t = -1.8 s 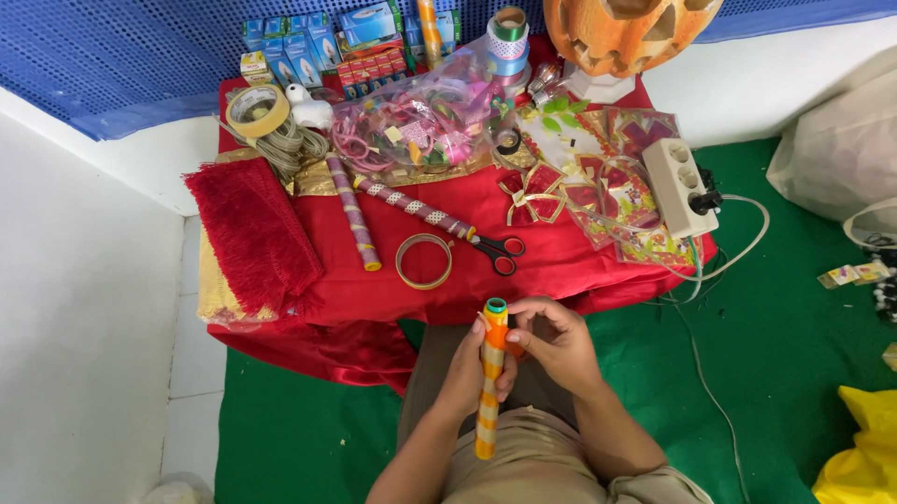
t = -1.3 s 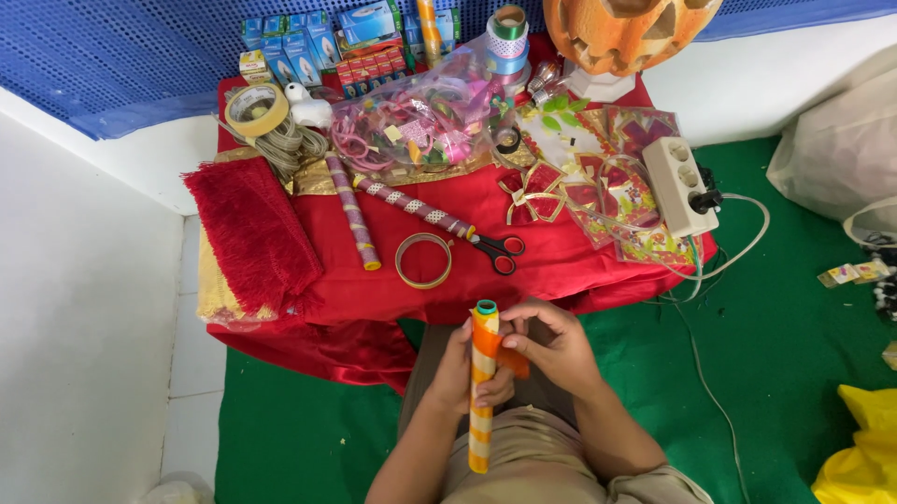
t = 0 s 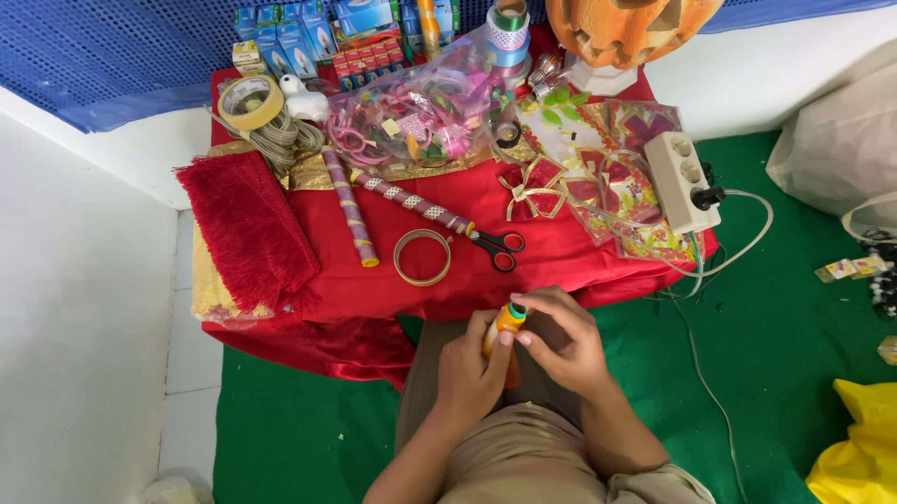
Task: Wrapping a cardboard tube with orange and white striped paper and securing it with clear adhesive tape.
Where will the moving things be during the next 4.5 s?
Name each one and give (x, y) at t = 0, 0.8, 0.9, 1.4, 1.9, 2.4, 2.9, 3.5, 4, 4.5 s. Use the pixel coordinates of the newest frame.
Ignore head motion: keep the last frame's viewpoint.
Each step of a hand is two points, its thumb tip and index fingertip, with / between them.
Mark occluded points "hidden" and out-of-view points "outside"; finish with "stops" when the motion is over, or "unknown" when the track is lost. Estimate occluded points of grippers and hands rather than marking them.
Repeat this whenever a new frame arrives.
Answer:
yellow-orange and white striped tube: (493, 340) (477, 359) (477, 358) (475, 361) (472, 357) (469, 352) (474, 353) (490, 340) (501, 342) (500, 323)
orange ribbon strip: (513, 367) (510, 382) (510, 382) (511, 381) (510, 377) (508, 374) (509, 371) (512, 371) (523, 356) (518, 344)
left hand: (506, 335)/(503, 319) (516, 337)/(503, 315) (517, 336)/(500, 313) (519, 335)/(499, 311) (515, 327)/(495, 306) (514, 323)/(495, 303) (515, 329)/(498, 308) (519, 340)/(500, 321) (520, 363)/(488, 306) (509, 343)/(488, 323)
right hand: (519, 336)/(515, 300) (520, 332)/(516, 296) (522, 330)/(515, 295) (526, 326)/(521, 297) (524, 319)/(517, 294) (509, 310)/(505, 289) (510, 319)/(505, 296) (519, 332)/(507, 296) (533, 319)/(531, 285) (546, 304)/(561, 246)

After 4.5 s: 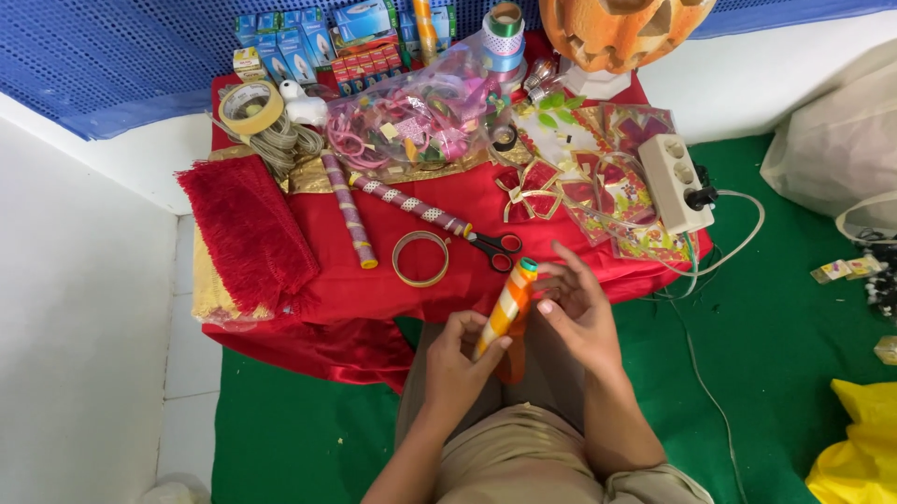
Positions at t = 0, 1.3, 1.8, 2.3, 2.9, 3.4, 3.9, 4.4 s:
yellow-orange and white striped tube: (496, 325) (486, 348) (485, 349) (484, 350) (489, 360) (503, 325) (483, 308) (486, 319)
orange ribbon strip: (514, 346) (510, 338) (505, 337) (506, 338) (507, 330) (518, 312) (506, 316) (508, 316)
left hand: (505, 344)/(484, 325) (477, 336)/(496, 330) (473, 329)/(503, 338) (472, 325)/(504, 342) (482, 336)/(512, 352) (512, 354)/(494, 312) (489, 337)/(472, 307) (487, 338)/(480, 309)
right hand: (541, 306)/(555, 249) (516, 315)/(523, 279) (512, 321)/(516, 286) (510, 321)/(511, 287) (512, 331)/(502, 318) (524, 309)/(522, 293) (517, 309)/(516, 300) (519, 312)/(517, 305)

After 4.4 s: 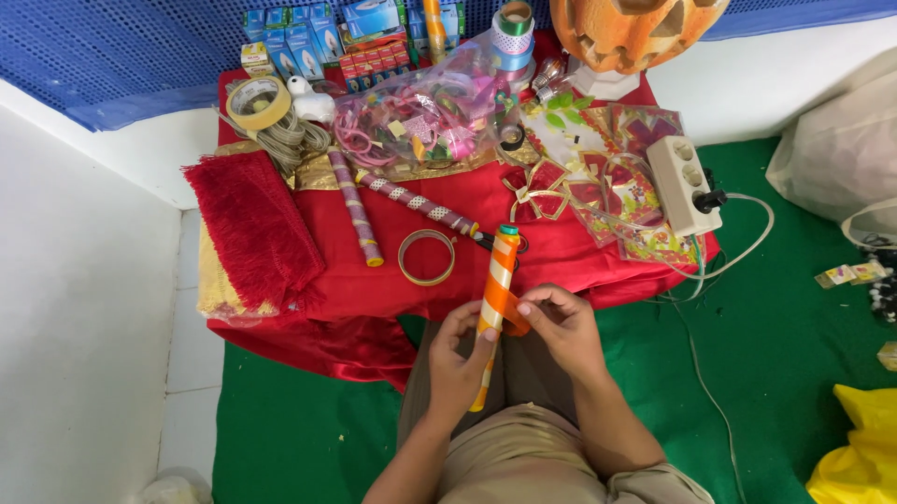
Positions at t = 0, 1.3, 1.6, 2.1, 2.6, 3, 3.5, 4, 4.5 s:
yellow-orange and white striped tube: (492, 316) (495, 316) (494, 315) (489, 309) (492, 255) (509, 231) (507, 207) (498, 225) (498, 225)
orange ribbon strip: (513, 314) (513, 321) (511, 311) (497, 312) (549, 286) (584, 282) (575, 279) (524, 282) (490, 305)
left hand: (493, 335)/(486, 306) (507, 333)/(499, 296) (499, 330)/(486, 296) (482, 321)/(484, 307) (487, 278)/(477, 260) (509, 247)/(497, 216) (505, 224)/(493, 193) (501, 267)/(514, 288) (478, 258)/(484, 250)
right hand: (524, 310)/(523, 302) (503, 315)/(509, 306) (503, 316)/(510, 306) (507, 313)/(511, 308) (575, 283)/(574, 280) (614, 271)/(613, 268) (602, 271)/(603, 268) (537, 296)/(541, 292) (509, 351)/(512, 350)

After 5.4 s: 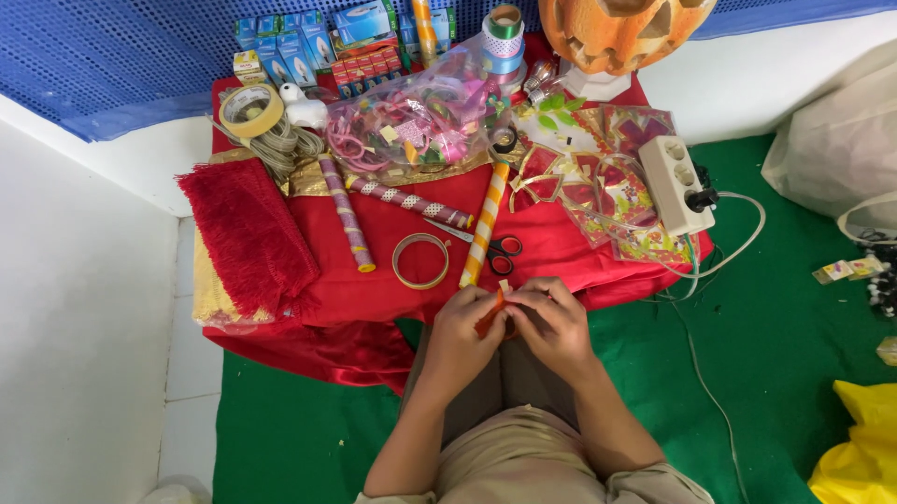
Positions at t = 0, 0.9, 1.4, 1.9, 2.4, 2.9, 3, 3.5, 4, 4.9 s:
orange ribbon strip: (493, 311) (493, 330) (488, 329) (482, 330) (462, 333) (459, 338) (458, 338) (464, 339) (481, 342) (481, 343)
thin roll of yellowish tape: (421, 260) (421, 260) (423, 260) (413, 259) (410, 270) (430, 282) (432, 281) (441, 287) (463, 305) (458, 321)
black and red scissors: (482, 244) (482, 244) (482, 244) (484, 244) (480, 246) (487, 260) (496, 260) (573, 268) (533, 251) (517, 266)
left hand: (502, 313)/(507, 307) (462, 312)/(464, 303) (411, 279)/(413, 290) (430, 285)/(427, 289) (410, 284)/(405, 308) (421, 298)/(407, 326) (423, 301)/(409, 328) (433, 308)/(413, 334) (470, 347)/(452, 348) (460, 358)/(453, 351)
right hand: (507, 305)/(504, 294) (557, 259)/(556, 252) (595, 233)/(593, 213) (504, 266)/(503, 248) (502, 263)/(501, 246) (513, 285)/(518, 262) (523, 287)/(527, 267) (588, 304)/(595, 279) (502, 295)/(512, 263) (495, 300)/(503, 277)

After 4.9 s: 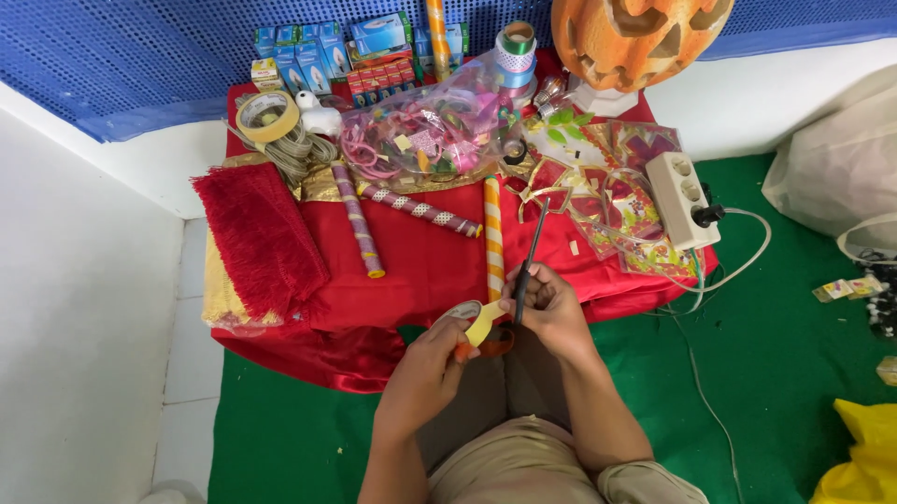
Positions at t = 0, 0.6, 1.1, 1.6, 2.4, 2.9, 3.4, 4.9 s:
orange ribbon strip: (491, 346) (457, 357) (462, 360) (461, 360) (463, 359) (462, 359) (463, 358) (472, 357)
thin roll of yellowish tape: (467, 325) (416, 304) (435, 318) (442, 321) (442, 320) (439, 317) (441, 319) (440, 329)
black and red scissors: (527, 270) (508, 308) (496, 329) (497, 329) (499, 325) (496, 322) (500, 325) (508, 330)
left hand: (470, 360)/(463, 353) (424, 326)/(409, 342) (441, 340)/(422, 350) (448, 345)/(428, 355) (447, 346)/(427, 356) (447, 343)/(428, 351) (449, 346)/(430, 353) (457, 362)/(438, 366)
right hand: (503, 305)/(511, 283) (518, 358)/(509, 318) (518, 377)/(496, 343) (519, 377)/(497, 349) (526, 375)/(500, 349) (524, 365)/(499, 347) (530, 370)/(501, 350) (543, 371)/(515, 357)

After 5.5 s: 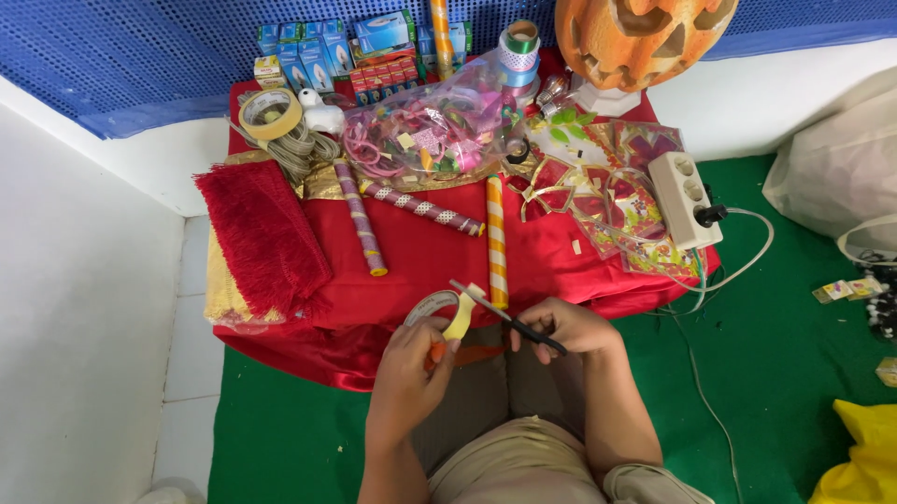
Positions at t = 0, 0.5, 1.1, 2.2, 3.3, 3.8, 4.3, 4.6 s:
yellow-orange and white striped tube: (496, 244) (496, 244) (496, 244) (496, 241) (513, 263) (518, 298) (520, 328) (509, 329)
orange ribbon strip: (474, 354) (469, 343) (471, 344) (522, 286) (556, 282) (536, 298) (528, 304) (523, 309)
thin roll of yellowish tape: (439, 318) (410, 269) stops
black and red scissors: (510, 321) (565, 262) (563, 254) stops
left hand: (457, 347)/(443, 351) (442, 277)/(431, 272) (432, 274)/(442, 281) (530, 302)/(510, 253) (516, 296)/(500, 254) (516, 340)/(504, 298) (509, 313)/(506, 290) (500, 302)/(507, 280)
right hand: (539, 357)/(517, 348) (578, 296)/(586, 266) (573, 295)/(596, 245) (537, 276)/(539, 272) (564, 264)/(568, 259) (534, 292)/(540, 285) (523, 297)/(531, 292) (516, 306)/(521, 299)

